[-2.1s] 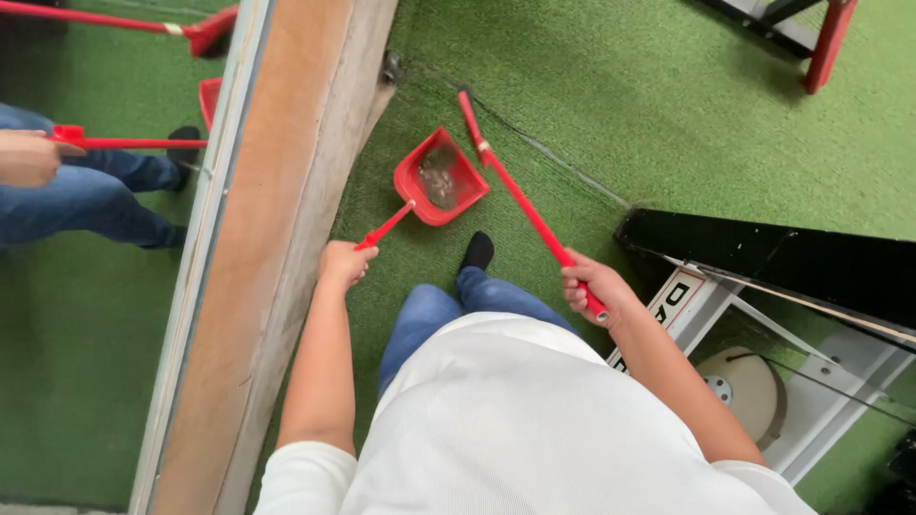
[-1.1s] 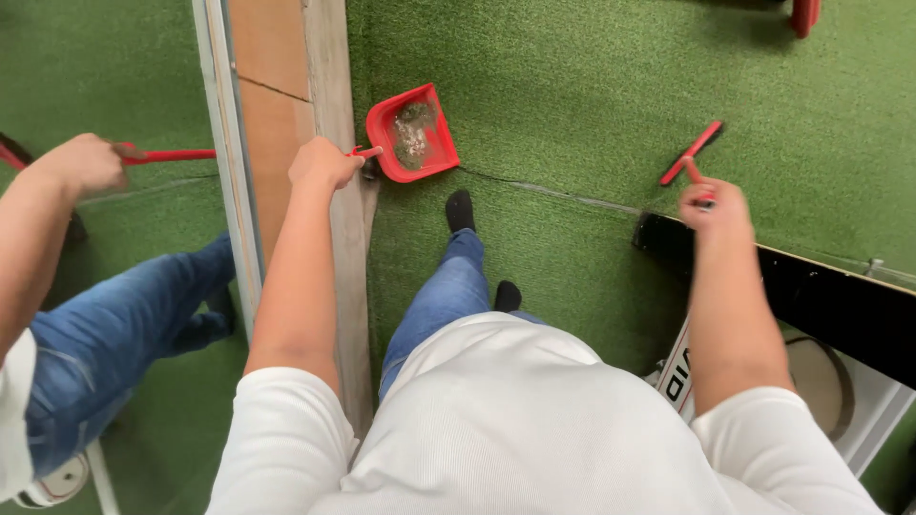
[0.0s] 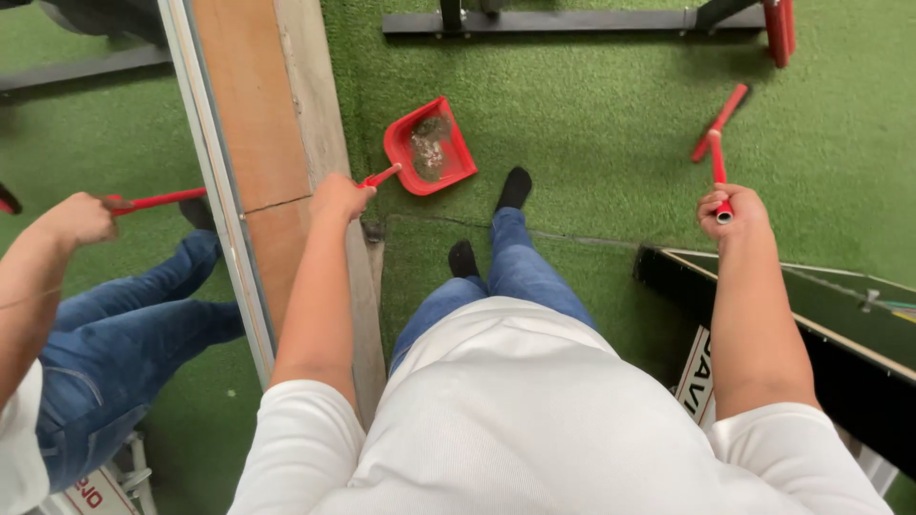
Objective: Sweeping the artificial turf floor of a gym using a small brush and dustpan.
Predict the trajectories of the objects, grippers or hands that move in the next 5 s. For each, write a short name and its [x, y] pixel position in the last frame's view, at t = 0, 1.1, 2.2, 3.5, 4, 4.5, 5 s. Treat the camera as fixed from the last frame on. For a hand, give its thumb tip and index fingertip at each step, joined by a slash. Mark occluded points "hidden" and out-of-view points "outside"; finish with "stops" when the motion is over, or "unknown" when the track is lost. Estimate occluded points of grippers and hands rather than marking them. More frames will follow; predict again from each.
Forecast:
red long-handled dustpan: [426, 147] [438, 57] [451, 38] [717, 82] [696, 47] [692, 46] [776, 74]
red broom with black bristles: [717, 153] [730, 94] [574, 115] [773, 180] [893, 141] [708, 121] [823, 208]
left hand: [372, 189]/[355, 197] [358, 103]/[346, 114] [342, 63]/[332, 60] [670, 65]/[639, 64] [622, 44]/[600, 54] [642, 27]/[613, 28] [713, 37]/[689, 31]
right hand: [715, 180]/[719, 184] [748, 132]/[747, 133] [590, 205]/[585, 192] [810, 252]/[797, 243] [838, 160]/[840, 166] [720, 191]/[709, 173] [790, 260]/[786, 251]

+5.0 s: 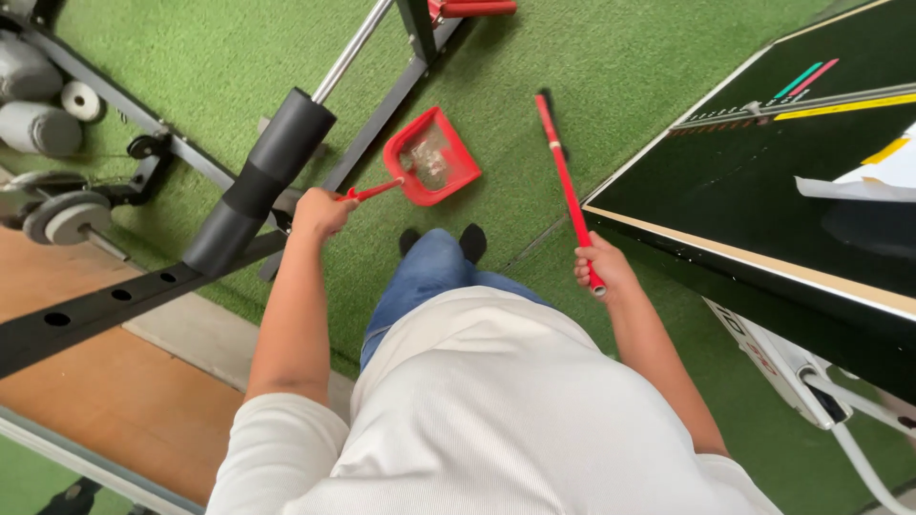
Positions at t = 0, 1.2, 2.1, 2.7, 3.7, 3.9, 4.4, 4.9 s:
red long-handled dustpan: [428, 159] [516, 0] outside outside outside outside outside outside
red broom with black bristles: [567, 183] [599, 62] [579, 89] outside outside outside outside outside
left hand: [357, 203]/[345, 209] [478, 39]/[455, 40] [483, 28]/[457, 23] [491, 17]/[477, 13] outside outside outside outside
right hand: [577, 250]/[583, 227] [575, 138]/[586, 122] [588, 133]/[592, 136] [664, 64]/[665, 56] outside outside outside outside

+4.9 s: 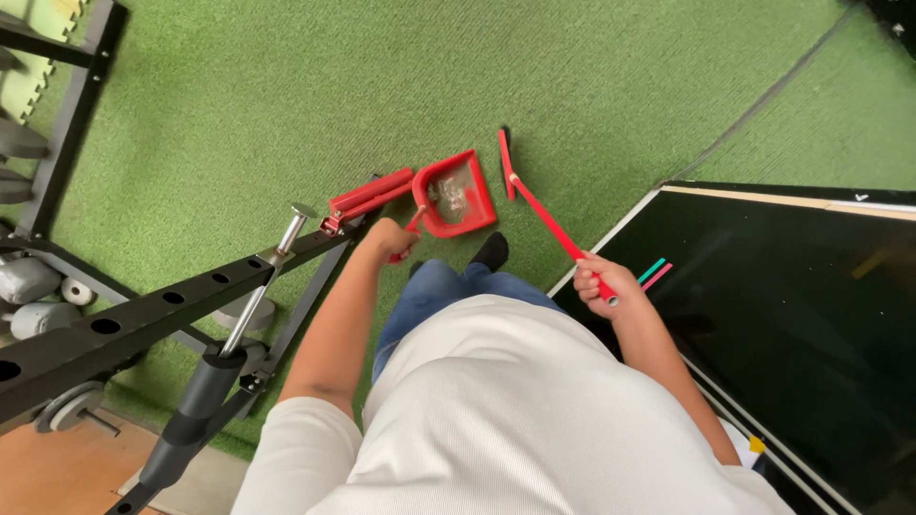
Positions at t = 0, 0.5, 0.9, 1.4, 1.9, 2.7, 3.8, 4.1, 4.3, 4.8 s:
red long-handled dustpan: [451, 196] [496, 46] outside outside outside outside outside outside outside outside
red broom with black bristles: [544, 216] [617, 170] [613, 130] [481, 23] [730, 57] outside outside outside outside [891, 21]
left hand: [419, 237]/[409, 248] [402, 110]/[398, 122] [370, 2]/[349, 11] outside outside outside outside outside outside outside
right hand: [581, 263]/[580, 253] [624, 224]/[628, 225] [586, 161]/[591, 170] [522, 83]/[516, 81] [700, 100]/[702, 109] [728, 64]/[721, 61] [710, 46]/[694, 47] [816, 31]/[811, 35] [893, 36]/[883, 46] [909, 37]/[903, 27]

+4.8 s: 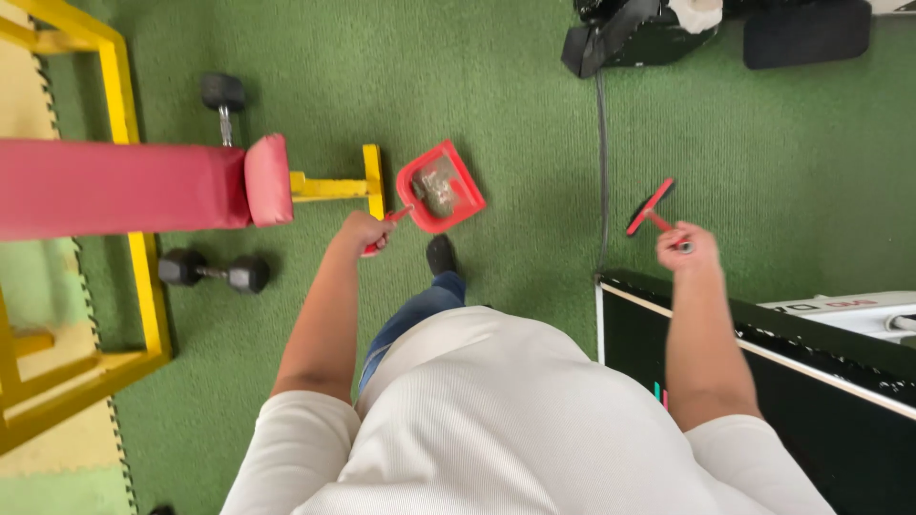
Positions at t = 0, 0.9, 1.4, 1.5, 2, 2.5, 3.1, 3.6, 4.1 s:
red long-handled dustpan: [438, 189] [426, 163] [448, 131] [456, 122] [463, 113] [460, 108] [456, 103] [392, 35] [351, 5]
red broom with black bristles: [657, 217] [590, 149] [623, 102] [570, 115] [541, 41] outside [528, 78] outside outside
left hand: [395, 225]/[387, 234] [401, 210]/[392, 218] [422, 178]/[414, 191] [433, 168]/[426, 179] [443, 171]/[440, 180] [469, 171]/[472, 179] [473, 144]/[475, 153] [422, 101]/[429, 109] [382, 63]/[387, 73]
right hand: [677, 221]/[669, 220] [634, 194]/[628, 196] [623, 128]/[625, 130] [582, 151]/[590, 151] [616, 55]/[598, 53] [554, 33]/[560, 30] [598, 101]/[579, 83] outside outside

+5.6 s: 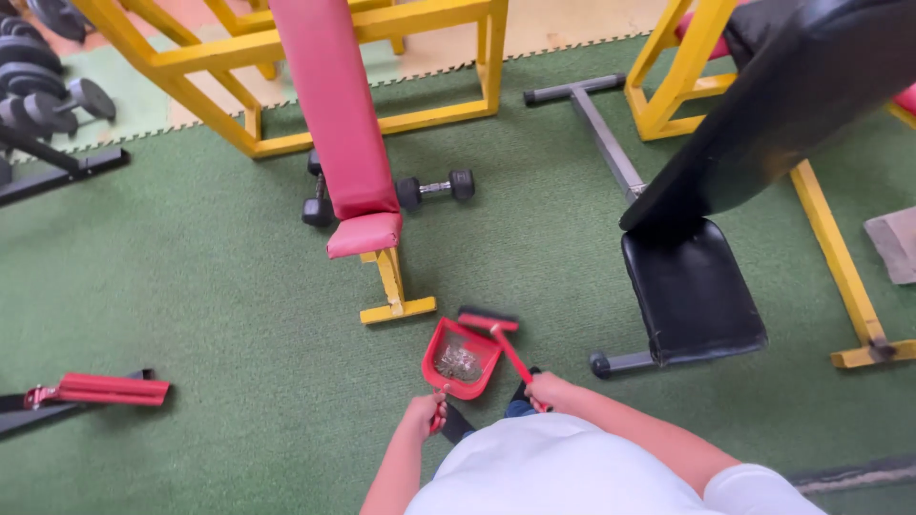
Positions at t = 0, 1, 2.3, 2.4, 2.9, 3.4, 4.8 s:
red long-handled dustpan: [459, 362] [419, 402] [448, 330] [449, 325] [446, 315] [450, 308] [465, 196]
red broom with black bristles: [508, 349] [488, 375] [536, 195] [527, 219] [490, 249] [457, 226] [559, 125]
left hand: [443, 393]/[444, 402] [403, 420]/[402, 429] [439, 368]/[444, 365] [447, 361]/[450, 369] [451, 362]/[453, 368] [460, 355]/[465, 363] [450, 234]/[449, 239]
right hand: [528, 387]/[528, 390] [498, 398]/[502, 399] [560, 213]/[563, 213] [545, 245]/[548, 244] [541, 250]/[529, 250] [501, 252]/[491, 250] [573, 151]/[576, 154]

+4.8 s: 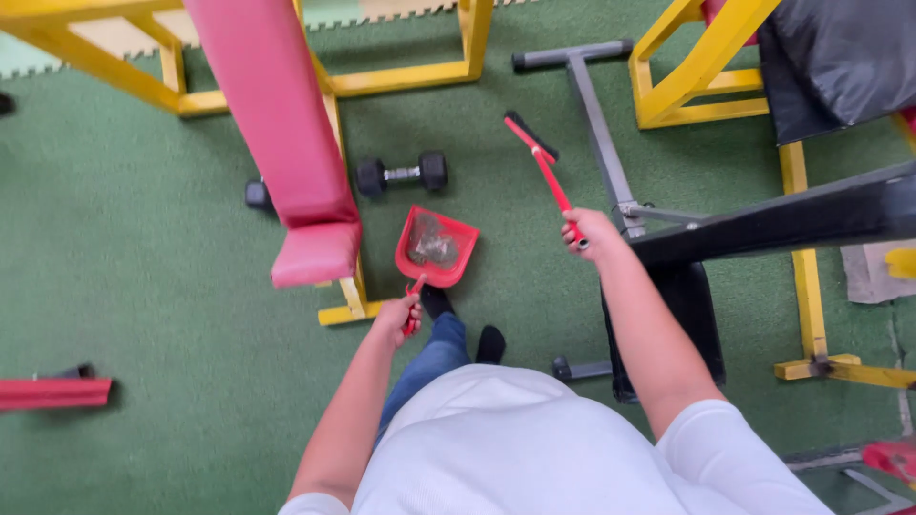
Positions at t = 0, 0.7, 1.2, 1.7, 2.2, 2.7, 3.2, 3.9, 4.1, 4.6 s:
red long-handled dustpan: [434, 249] [429, 224] [470, 187] [469, 169] [461, 187] [445, 197] [448, 191] [456, 200] [453, 211] [464, 224]
red broom with black bristles: [550, 177] [480, 241] [542, 110] [534, 76] [525, 162] [512, 176] [417, 97] [520, 152] [525, 191] [507, 300]
left hand: [415, 294]/[414, 303] [417, 259]/[414, 267] [451, 239]/[450, 248] [483, 229]/[484, 238] [474, 226]/[480, 232] [460, 235]/[461, 246] [469, 247]/[470, 256] [461, 251]/[460, 261] [456, 257]/[453, 265] [451, 256]/[446, 262]
right hand: [562, 213]/[565, 217] [527, 290]/[527, 276] [545, 153]/[545, 152] [555, 113]/[554, 110] [552, 214]/[552, 200] [570, 233]/[568, 212] [469, 130]/[463, 115] [574, 196]/[572, 185] [559, 247]/[560, 236] [527, 383]/[527, 370]

